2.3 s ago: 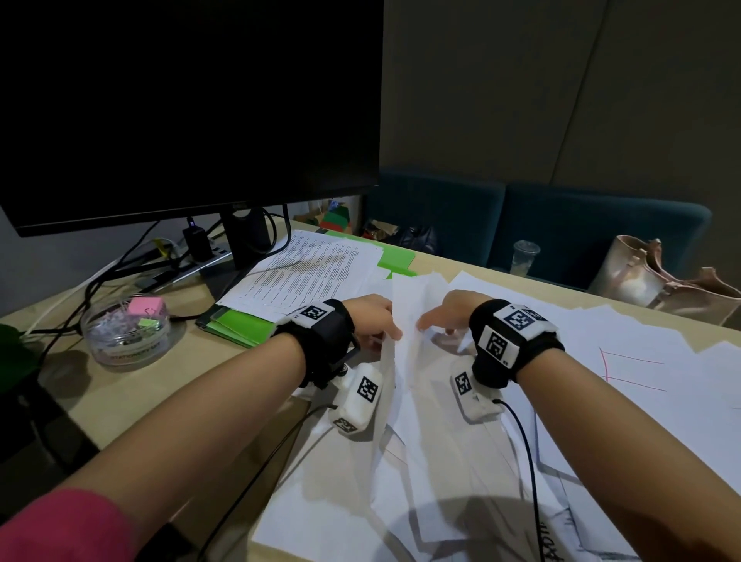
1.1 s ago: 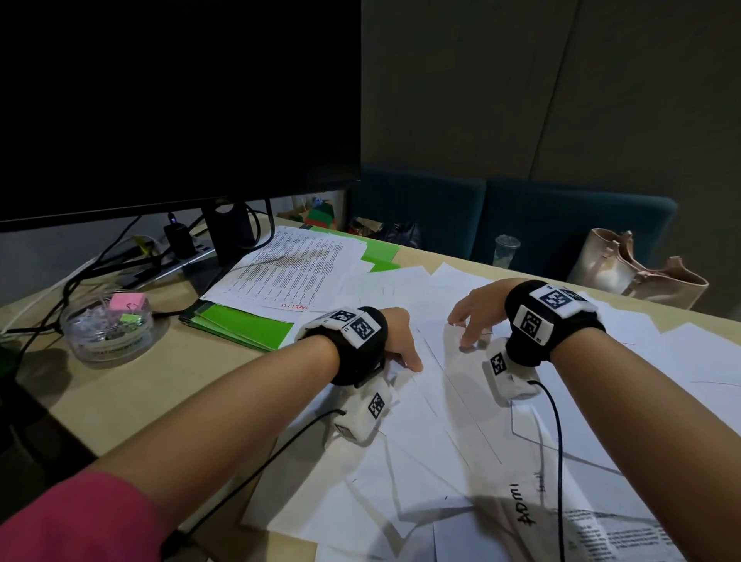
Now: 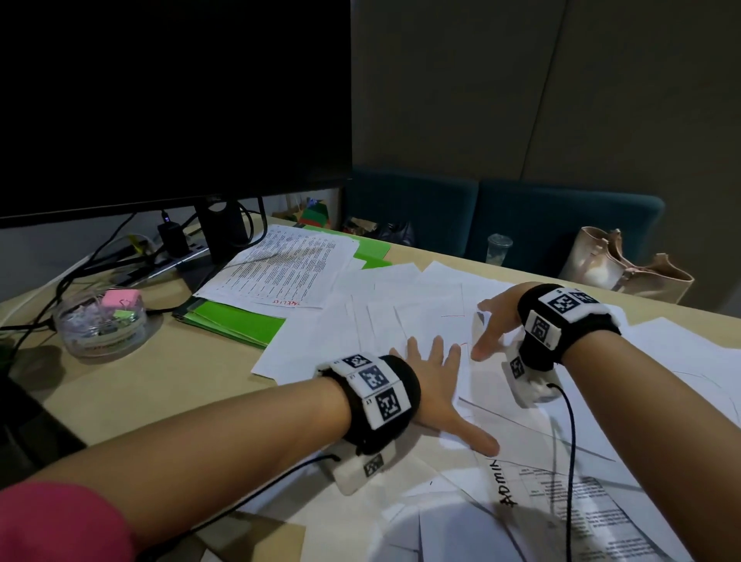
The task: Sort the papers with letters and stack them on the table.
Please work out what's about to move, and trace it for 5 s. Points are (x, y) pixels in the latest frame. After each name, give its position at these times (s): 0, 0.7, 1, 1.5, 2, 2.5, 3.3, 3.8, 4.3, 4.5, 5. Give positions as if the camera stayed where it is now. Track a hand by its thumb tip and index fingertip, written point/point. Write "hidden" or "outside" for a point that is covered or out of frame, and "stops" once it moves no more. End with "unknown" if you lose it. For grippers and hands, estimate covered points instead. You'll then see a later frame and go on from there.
printed sheet marked ADMIN: (562, 510) (562, 510) (562, 510) (449, 472) (468, 485) (398, 438) (314, 312) (340, 236) (374, 201) (371, 201) (354, 253)
sheet with red letter F: (486, 324) (491, 339) (471, 336) (534, 327) stops
left hand: (490, 452)/(457, 341) (423, 418)/(425, 327) (402, 398)/(410, 316) (382, 395)/(375, 388) (411, 415)/(403, 405) (349, 326)/(339, 308) (323, 197)/(339, 190) (365, 139)/(388, 130) (375, 94)/(392, 92) (371, 119)/(383, 60) (337, 317)/(359, 266)
right hand: (468, 362)/(476, 307) (465, 354)/(465, 315) (460, 355)/(458, 310) (456, 354)/(456, 308) (461, 351)/(462, 309) (460, 355)/(462, 312) (450, 339)/(466, 324) (387, 269)/(408, 241) (401, 234)/(402, 226) (418, 241)/(408, 232) (409, 282)/(403, 277)

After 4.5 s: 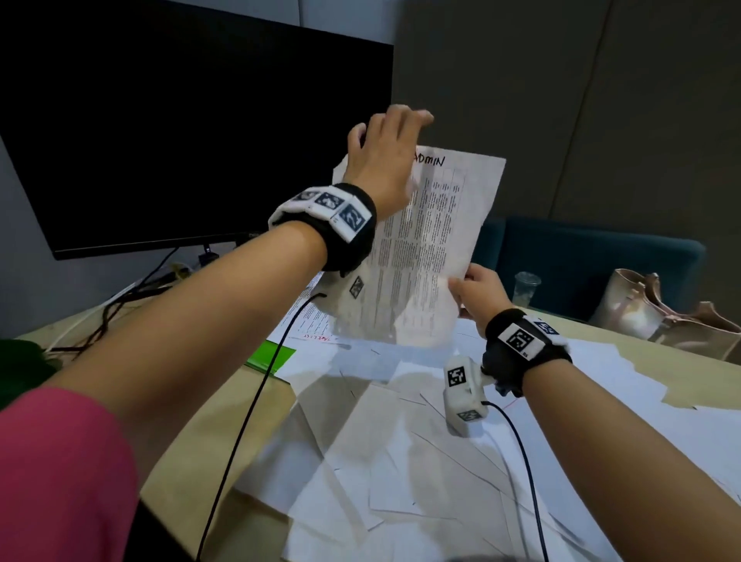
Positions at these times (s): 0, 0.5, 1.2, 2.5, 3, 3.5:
printed sheet marked ADMIN: (411, 249) (384, 293) (318, 288) (299, 277) (319, 312) (319, 312)
sheet with red letter F: (591, 377) (591, 377) (591, 377) (591, 377) (591, 377) (508, 395)
left hand: (413, 172)/(427, 120) (368, 357)/(391, 306) (313, 318)/(340, 317) (331, 351)/(323, 312) (370, 371)/(374, 331) (479, 410)/(442, 392)
right hand: (452, 284)/(441, 275) (440, 324)/(435, 320) (375, 319)/(381, 300) (355, 324)/(351, 320) (425, 347)/(434, 337) (522, 433)/(534, 410)

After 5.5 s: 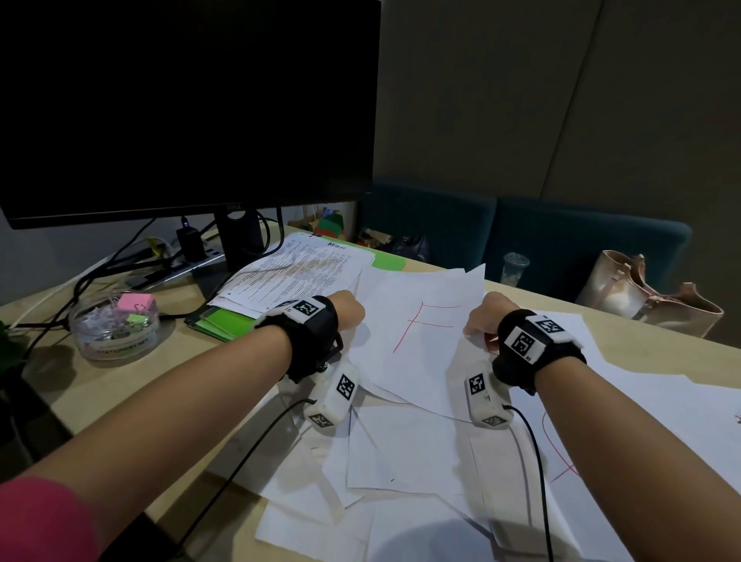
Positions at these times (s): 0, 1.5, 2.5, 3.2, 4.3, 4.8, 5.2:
sheet with red letter F: (419, 334) (458, 359) (458, 359) (458, 359) (458, 359) hidden hidden
sheet with red letter J: hidden (400, 180) (407, 284) (331, 273) (446, 319) (452, 322) (458, 321)
left hand: (350, 310)/(349, 316) (334, 185)/(337, 157) (339, 289)/(355, 277) (278, 287)/(286, 288) (403, 367)/(411, 333) (409, 505)/(439, 387) (398, 492)/(432, 376)
right hand: (476, 334)/(476, 329) (453, 252)/(471, 265) (464, 295)/(468, 275) (385, 299)/(376, 284) (454, 332)/(470, 304) (464, 374)/(480, 334) (453, 392)/(472, 335)

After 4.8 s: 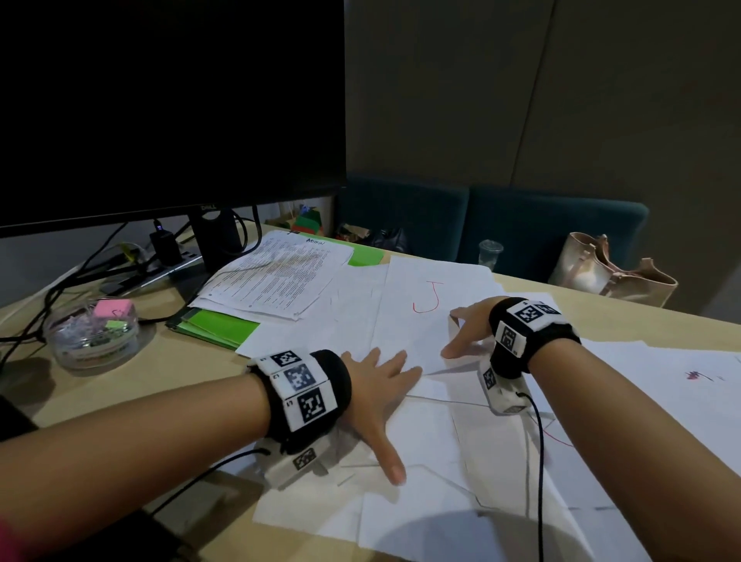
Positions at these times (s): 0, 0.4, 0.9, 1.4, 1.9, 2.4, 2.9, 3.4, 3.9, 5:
sheet with red letter J: (431, 307) (439, 312) (450, 299) (460, 289) (460, 287) (568, 306) (564, 316) (603, 328) stops
plain white sheet: hidden hidden hidden hidden hidden hidden hidden (437, 332) (414, 337) (445, 320)
left hand: (397, 477)/(421, 368) (387, 467)/(413, 358) (398, 445)/(423, 344) (398, 426)/(415, 330) (388, 416)/(381, 332) (389, 415)/(376, 329) (389, 415)/(391, 329) (392, 419)/(423, 335) (368, 340)/(365, 338) (356, 324)/(346, 320)
right hand: (443, 354)/(457, 317) (434, 371)/(450, 318) (451, 374)/(468, 337) (429, 358)/(466, 344) (426, 361)/(451, 336) (454, 370)/(487, 347) (409, 361)/(418, 312) (424, 363)/(431, 312) (424, 366)/(433, 313) (461, 313)/(464, 315)

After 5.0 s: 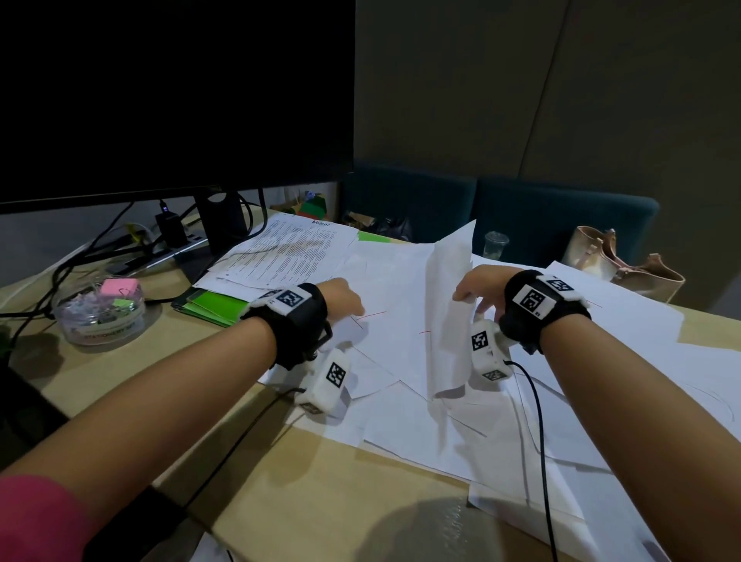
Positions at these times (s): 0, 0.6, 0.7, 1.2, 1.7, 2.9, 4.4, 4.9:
plain white sheet: (449, 307) (448, 308) (448, 307) (445, 338) (453, 331) (472, 333) (466, 324) (466, 328)
sheet with red letter T: (382, 319) (377, 318) (377, 318) (427, 295) (423, 320) (435, 319) (448, 324) (448, 328)
sheet with red curved letter: hidden hidden hidden hidden (372, 327) (392, 292) (429, 330) (430, 334)
left hand: (360, 309)/(350, 305) (328, 309)/(288, 281) (330, 318)/(286, 282) (407, 350)/(406, 308) (376, 298)/(369, 299) (393, 314)/(384, 313) (378, 300)/(363, 298) (337, 321)/(312, 308)
right hand: (465, 302)/(468, 303) (460, 300)/(462, 304) (460, 301)/(461, 307) (436, 257)/(431, 290) (461, 296)/(455, 302) (465, 298)/(459, 302) (474, 294)/(466, 305) (472, 294)/(463, 305)

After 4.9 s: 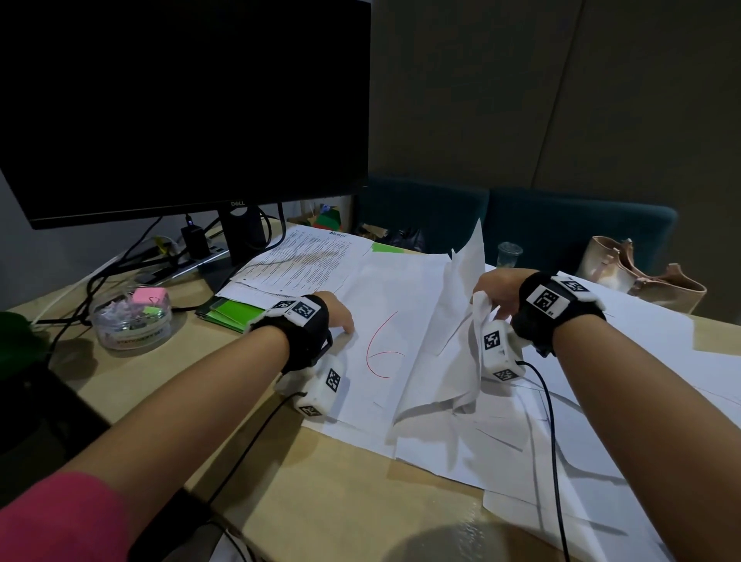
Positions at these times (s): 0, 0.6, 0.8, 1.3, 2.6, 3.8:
plain white sheet: (478, 336) (475, 335) (471, 339) (462, 359) (469, 344) (458, 354)
sheet with red letter G: (382, 345) (396, 345) (402, 344) (436, 330) (435, 337) (445, 320)
sheet with red straight-stroke letter: hidden hidden hidden hidden (398, 326) (416, 308)
left hand: (352, 329)/(327, 316) (371, 323)/(356, 307) (386, 322)/(371, 300) (437, 321)/(422, 308) (370, 319)/(366, 320) (430, 304)/(421, 311)
right hand: (484, 303)/(475, 313) (479, 295)/(473, 307) (476, 294)/(470, 305) (448, 284)/(454, 311) (471, 300)/(469, 311) (439, 280)/(450, 301)

